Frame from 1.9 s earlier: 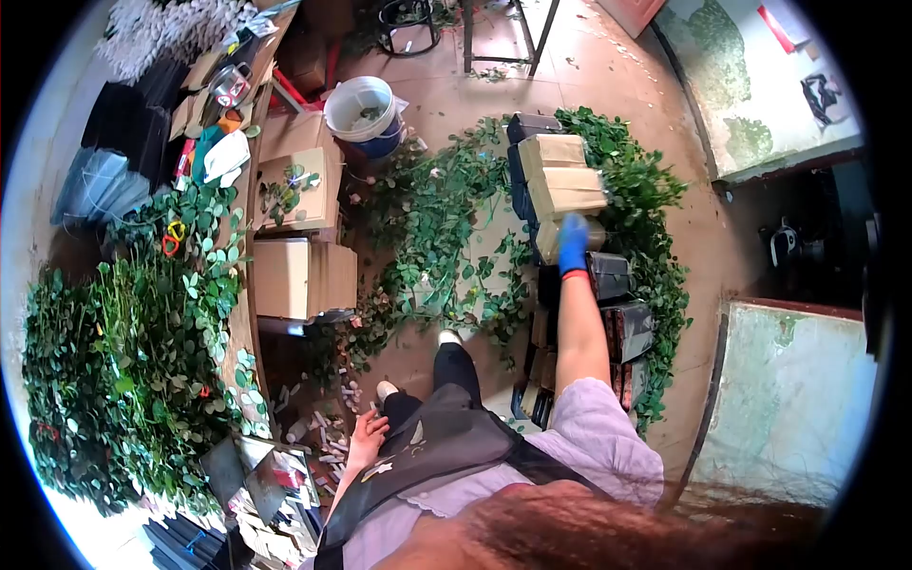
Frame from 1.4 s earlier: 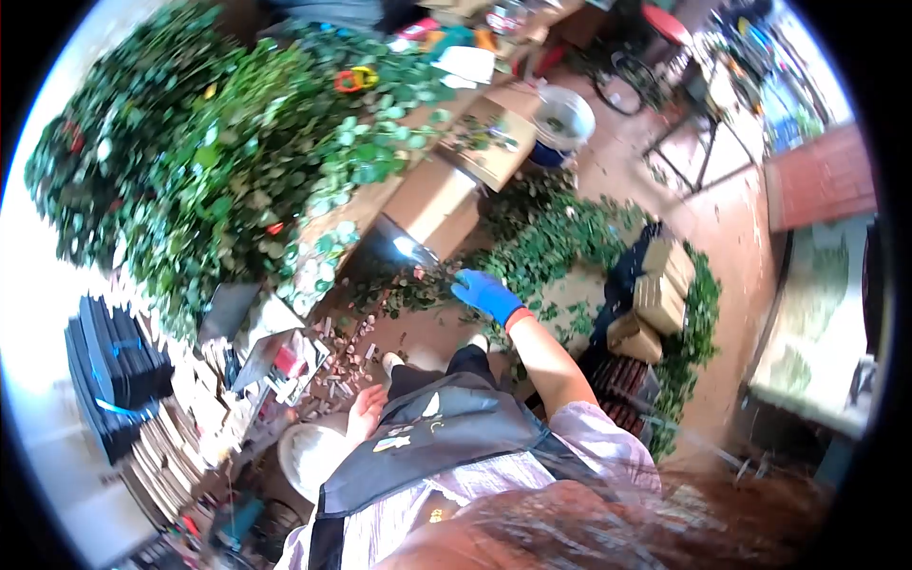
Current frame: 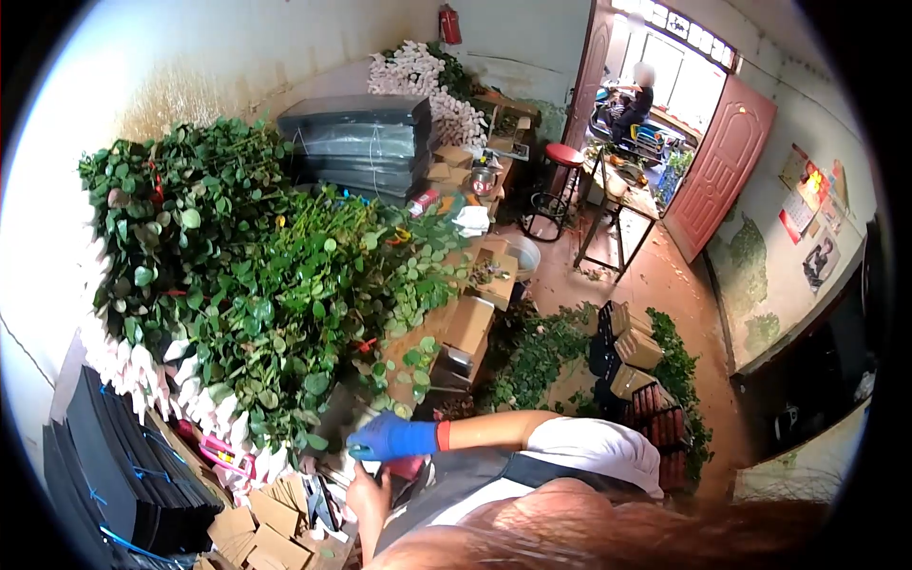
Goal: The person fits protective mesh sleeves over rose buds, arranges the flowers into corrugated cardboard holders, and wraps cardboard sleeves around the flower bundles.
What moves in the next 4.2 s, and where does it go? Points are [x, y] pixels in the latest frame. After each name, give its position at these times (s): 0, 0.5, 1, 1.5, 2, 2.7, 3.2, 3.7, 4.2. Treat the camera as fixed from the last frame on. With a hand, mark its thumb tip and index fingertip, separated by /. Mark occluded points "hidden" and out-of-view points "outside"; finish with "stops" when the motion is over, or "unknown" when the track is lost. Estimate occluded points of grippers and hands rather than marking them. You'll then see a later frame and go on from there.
left hand: [390, 476]/[359, 468] [383, 474]/[363, 475] [385, 476]/[351, 475] [406, 462]/[378, 460] [405, 462]/[383, 464] [403, 454]/[386, 462] [380, 429]/[377, 424] [331, 336]/[458, 310] [129, 460]/[185, 569]

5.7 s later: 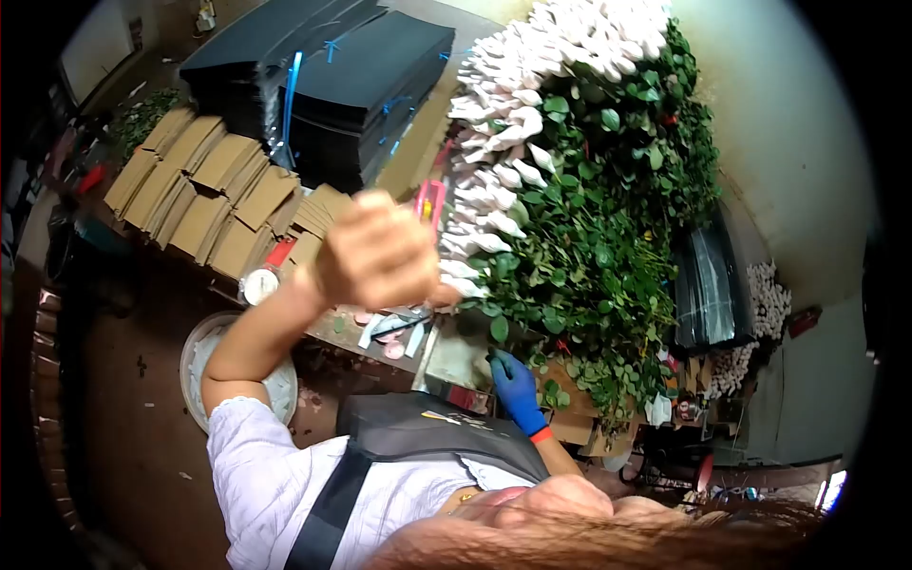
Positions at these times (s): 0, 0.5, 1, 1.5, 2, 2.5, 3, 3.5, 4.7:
black corrugated sheet: hidden hidden hidden [614, 316] [740, 304] [531, 377] [485, 360] [476, 360] [482, 349]
left hand: [431, 267]/[409, 249] [256, 52]/[255, 39] [291, 33]/[291, 16] [604, 396]/[623, 396] [464, 274]/[460, 262] [508, 390]/[516, 422] [467, 369]/[470, 345] [457, 376]/[471, 336] [453, 360]/[473, 333]
right hand: [495, 363]/[495, 351] [498, 364]/[500, 351] [495, 364]/[498, 348] [597, 347]/[634, 310] [772, 375]/[791, 375] [597, 348]/[586, 339] [522, 327]/[510, 311] [497, 333]/[503, 312] [461, 404]/[460, 373]

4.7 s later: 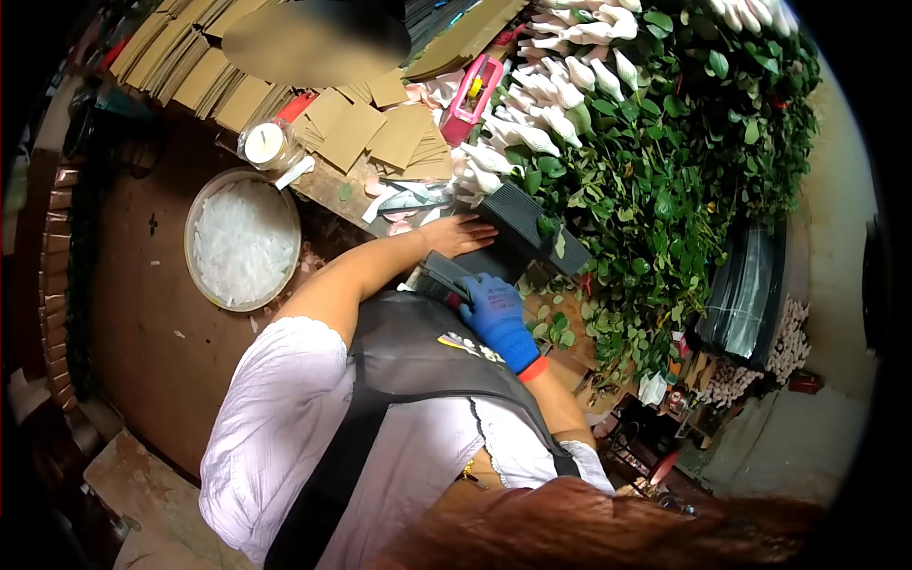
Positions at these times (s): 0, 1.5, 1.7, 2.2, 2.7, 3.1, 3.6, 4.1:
small brown cardboard piece: hidden [471, 243] [474, 254] [465, 261] [476, 246] stops
leafy rose stem: hidden hidden hidden hidden hidden [637, 200] [719, 204] [500, 301]
left hand: [465, 259]/[494, 236] [467, 270]/[494, 251] [459, 268]/[475, 242] [457, 252]/[458, 249] [453, 269]/[479, 267] [451, 274]/[478, 267] [455, 274]/[480, 268] [463, 281]/[482, 260]
right hand: [457, 313]/[466, 277] [484, 251]/[484, 237] [481, 258]/[483, 264] [471, 254]/[484, 259] [468, 313]/[474, 290] [647, 245]/[654, 232] [706, 294]/[723, 283] [553, 337]/[551, 323]

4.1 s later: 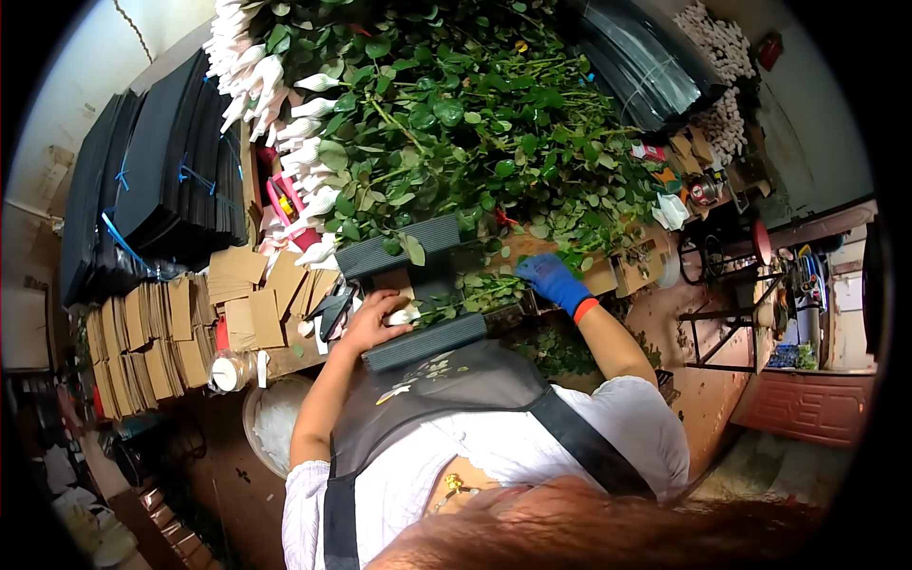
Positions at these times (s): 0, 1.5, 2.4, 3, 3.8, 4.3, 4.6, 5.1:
leafy rose stem: hidden hidden hidden [438, 169] [467, 284] hidden hidden hidden
leafy rose stem: hidden hidden hidden hidden [433, 209] [437, 211] [444, 201] [464, 253]
left hand: [407, 328]/[405, 300] [403, 333]/[402, 294] [402, 315]/[402, 305] [403, 315]/[400, 305] [403, 316]/[392, 289] [404, 313]/[391, 292] [400, 304]/[391, 293] [405, 313]/[396, 296]
right hand: [533, 280]/[520, 272] [521, 265]/[497, 256] [482, 149]/[476, 138] [528, 136]/[519, 117] [538, 254]/[523, 247] [510, 224]/[506, 210] [512, 210]/[507, 188] [524, 238]/[517, 222]

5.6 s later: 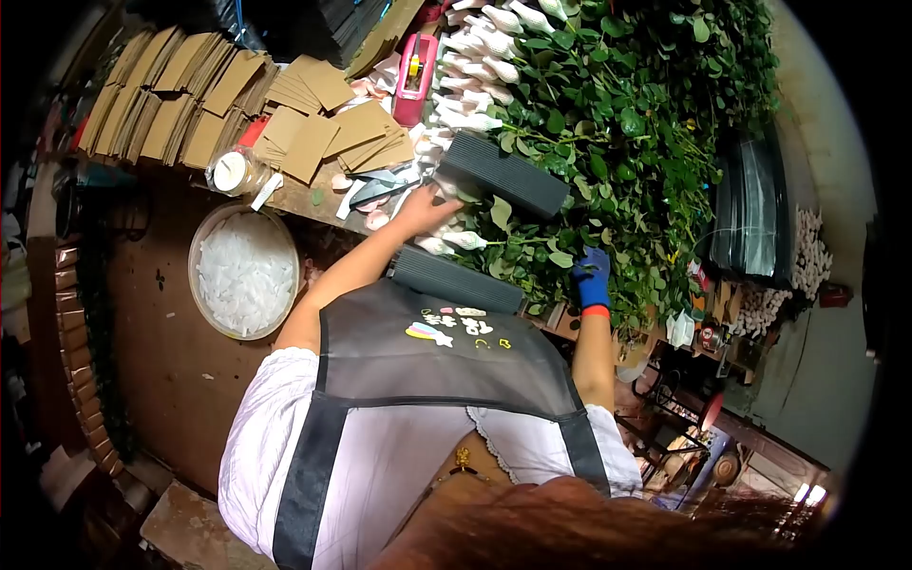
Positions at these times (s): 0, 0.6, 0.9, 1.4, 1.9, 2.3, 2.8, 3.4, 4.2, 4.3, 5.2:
bunch of white mesh sleeves: hidden hidden hidden hidden hidden [421, 185] [403, 180] [390, 200] [390, 226] [393, 257] [395, 263]
left hand: [457, 207]/[450, 189] [458, 221]/[447, 201] [454, 221]/[449, 203] [455, 219]/[448, 198] [456, 220]/[445, 198] [417, 182]/[418, 190] [407, 173]/[402, 187] [396, 188]/[390, 195] [405, 223]/[394, 221] [422, 247]/[408, 233] [426, 244]/[417, 242]
right hand: [571, 258]/[580, 253] [582, 263]/[589, 261] [606, 243]/[606, 226] [700, 213]/[713, 201] [480, 219]/[490, 204] [480, 220]/[490, 205] [477, 222]/[487, 209] [466, 236]/[488, 212] [463, 256]/[484, 220] [460, 256]/[483, 221] [454, 258]/[479, 225]

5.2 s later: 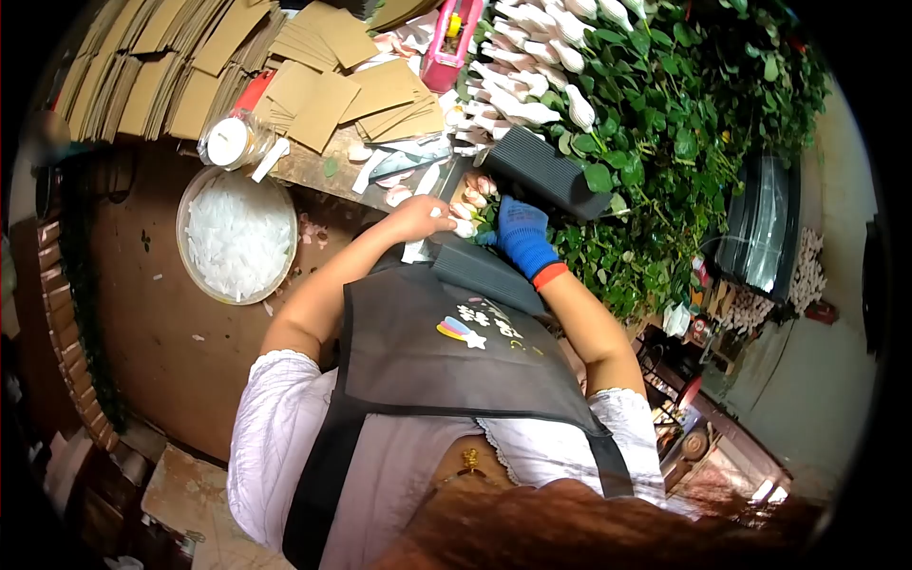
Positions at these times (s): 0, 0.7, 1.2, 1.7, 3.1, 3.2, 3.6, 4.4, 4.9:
rose with pale open bloom: hidden [484, 233] [583, 271] [651, 296] [685, 435] [691, 464] [695, 378] [665, 394] hidden
rose with peach bud: hidden [488, 219] [566, 244] [560, 258] [523, 250] stops
bunch of white mesh sleeves: [418, 245] [356, 223] hidden hidden hidden hidden hidden hidden hidden
left hand: [453, 228]/[442, 223] [363, 196]/[358, 195] [556, 272]/[568, 227] [532, 262]/[533, 245] [489, 197]/[498, 180] [487, 195]/[496, 177] [484, 199]/[499, 186] [486, 199]/[498, 187] [485, 199]/[486, 183]
right hand: [479, 242]/[507, 208] [501, 200]/[510, 193] [568, 268]/[583, 242] [640, 293]/[658, 273] [688, 463]/[697, 473] [699, 487]/[708, 488] [678, 397]/[694, 388] [636, 402]/[649, 378] [645, 202]/[654, 186]

